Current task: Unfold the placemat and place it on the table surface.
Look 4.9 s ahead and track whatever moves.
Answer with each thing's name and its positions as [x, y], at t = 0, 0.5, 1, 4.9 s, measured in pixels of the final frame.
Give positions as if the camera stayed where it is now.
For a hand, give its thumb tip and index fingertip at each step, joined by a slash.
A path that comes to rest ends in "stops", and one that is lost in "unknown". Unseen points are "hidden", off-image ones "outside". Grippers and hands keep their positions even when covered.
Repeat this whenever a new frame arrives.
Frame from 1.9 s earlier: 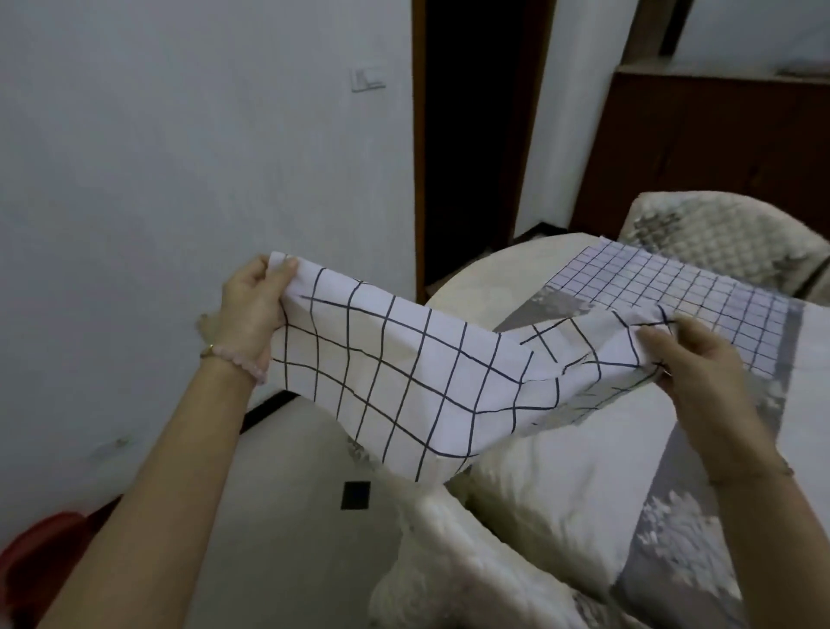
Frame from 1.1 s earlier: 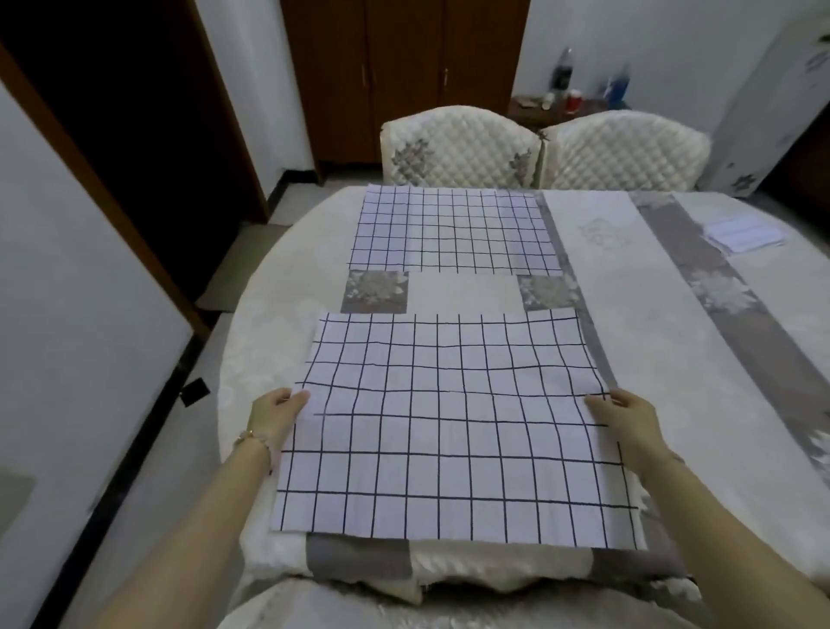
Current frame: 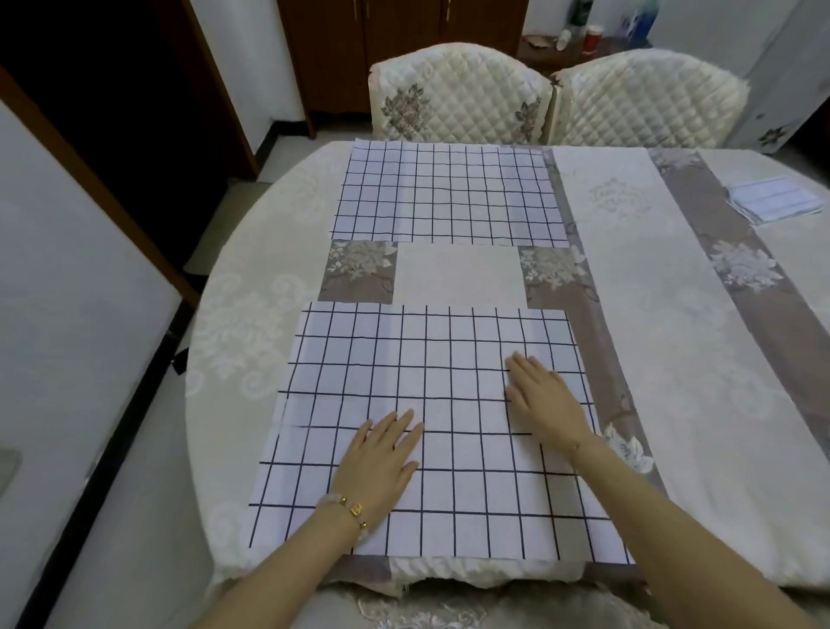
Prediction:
white grid-patterned placemat: [438, 418] [443, 398] stops
left hand: [413, 469]/[414, 446] [415, 473]/[418, 441] [357, 415]/[348, 370] unknown
right hand: [511, 382]/[508, 356] [510, 468]/[504, 440] [531, 532]/[524, 486] unknown

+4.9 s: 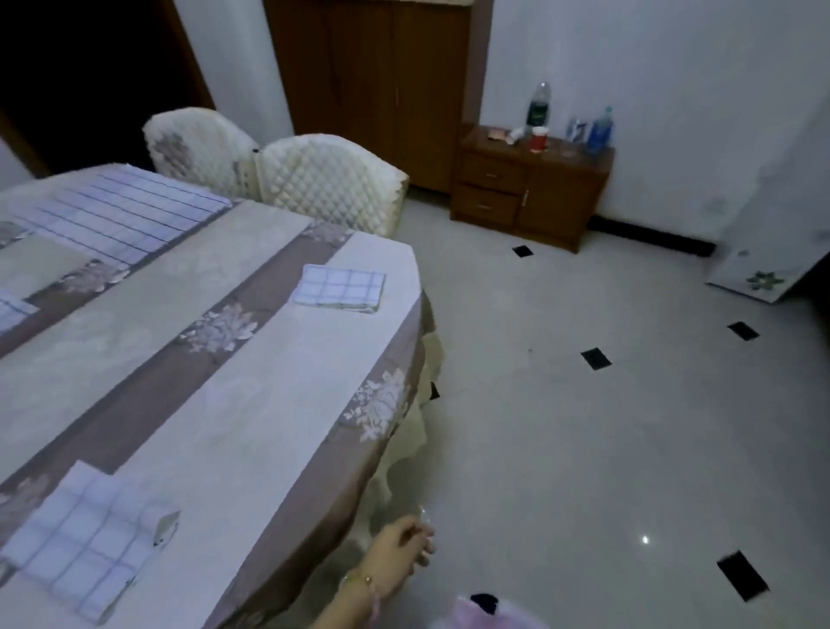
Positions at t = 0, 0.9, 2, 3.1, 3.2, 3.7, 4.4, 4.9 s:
white grid-patterned placemat: [340, 287] [342, 289] [307, 344] [304, 384] [305, 392] [316, 394] [291, 352] [273, 366]

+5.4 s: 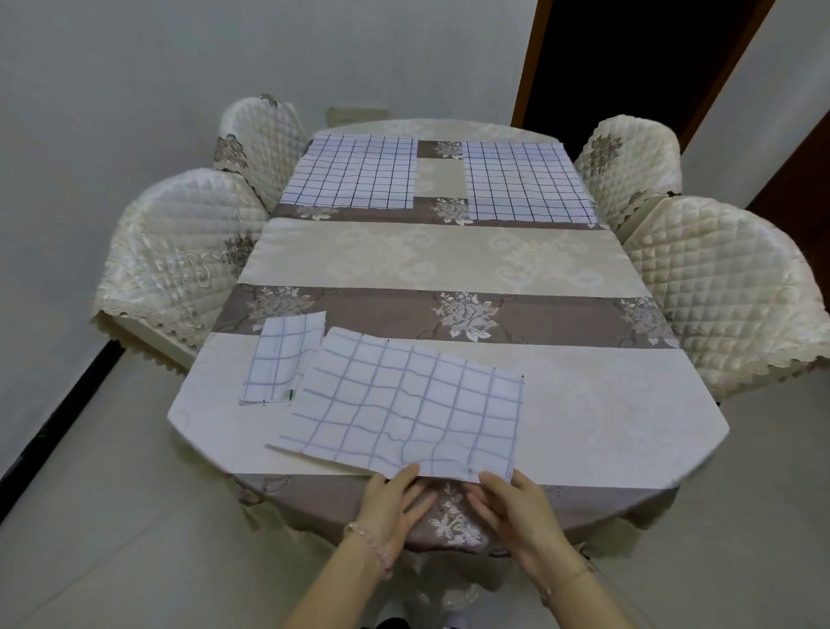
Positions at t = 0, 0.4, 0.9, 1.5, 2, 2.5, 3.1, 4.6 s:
white grid-patterned placemat: [409, 406] [427, 432] [476, 419] [464, 406] [442, 422] [423, 404] [466, 402] outside
left hand: [422, 472]/[413, 471] [420, 479]/[425, 458] [411, 418]/[412, 405] [525, 478]/[517, 459] [325, 420]/[331, 428] [268, 455]/[266, 447] [323, 358]/[311, 359] outside
right hand: [475, 481]/[471, 470] [528, 429]/[515, 429] [561, 465]/[555, 461] [518, 461]/[506, 468] [564, 487]/[577, 502] [575, 471]/[573, 475] [642, 459]/[647, 475] outside

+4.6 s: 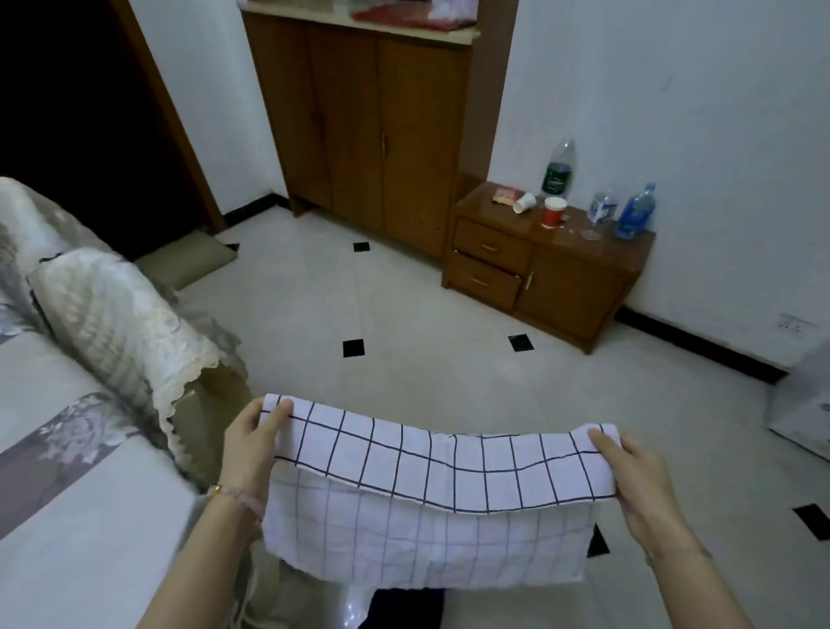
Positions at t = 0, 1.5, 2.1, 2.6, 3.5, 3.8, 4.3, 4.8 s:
white grid-patterned placemat: [438, 493] outside outside [22, 431] outside outside [22, 443] outside
left hand: [291, 402]/[295, 408] outside outside [117, 481]/[141, 509] outside outside [122, 476]/[141, 509] outside/[7, 620]
right hand: [588, 439]/[583, 440] outside outside outside outside outside outside outside

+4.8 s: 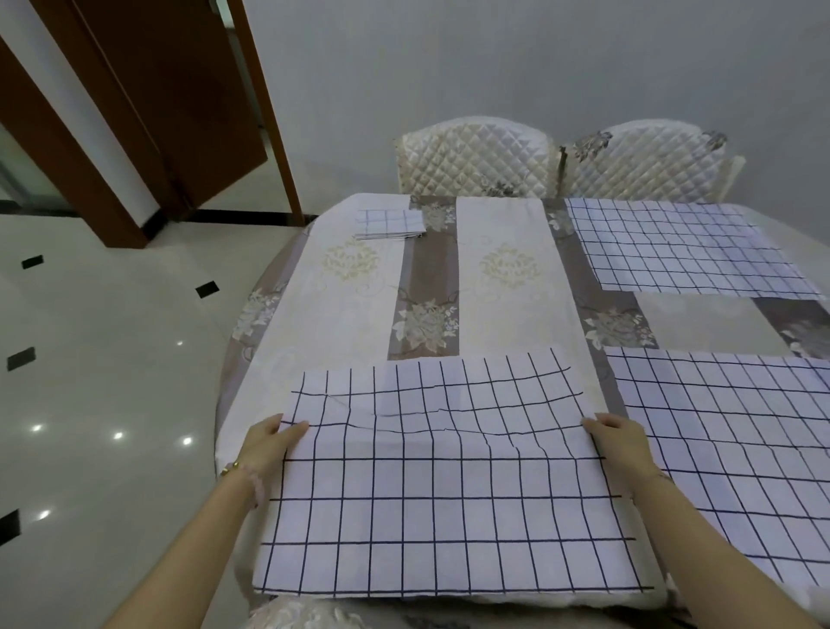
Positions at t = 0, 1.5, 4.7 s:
white grid-patterned placemat: [447, 469] [448, 452] [335, 134]
left hand: [311, 417]/[303, 426] [437, 477]/[431, 449] outside
right hand: [586, 424]/[582, 430] [534, 385]/[534, 362] unknown

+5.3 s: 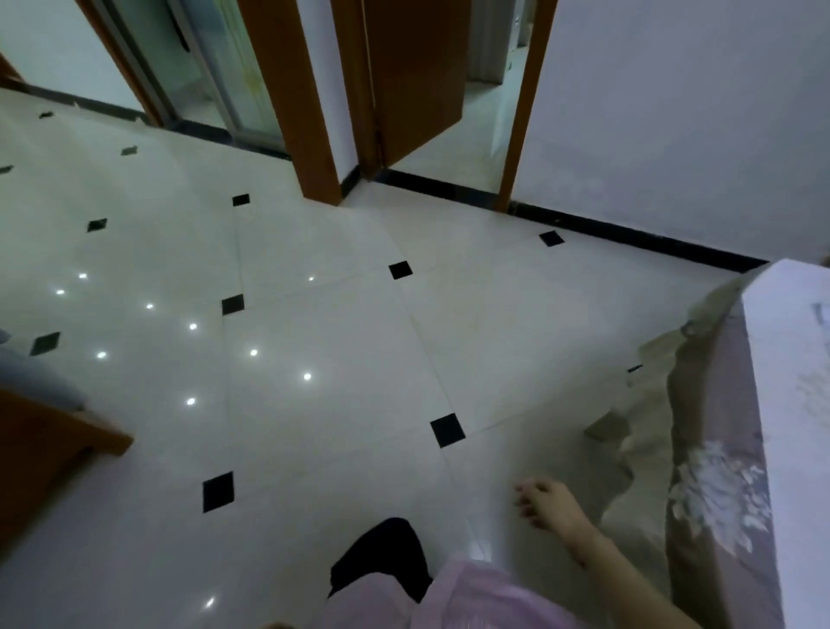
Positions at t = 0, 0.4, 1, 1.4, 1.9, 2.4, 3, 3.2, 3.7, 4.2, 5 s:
white grid-patterned placemat: outside outside outside outside outside outside outside outside outside outside [802, 347]

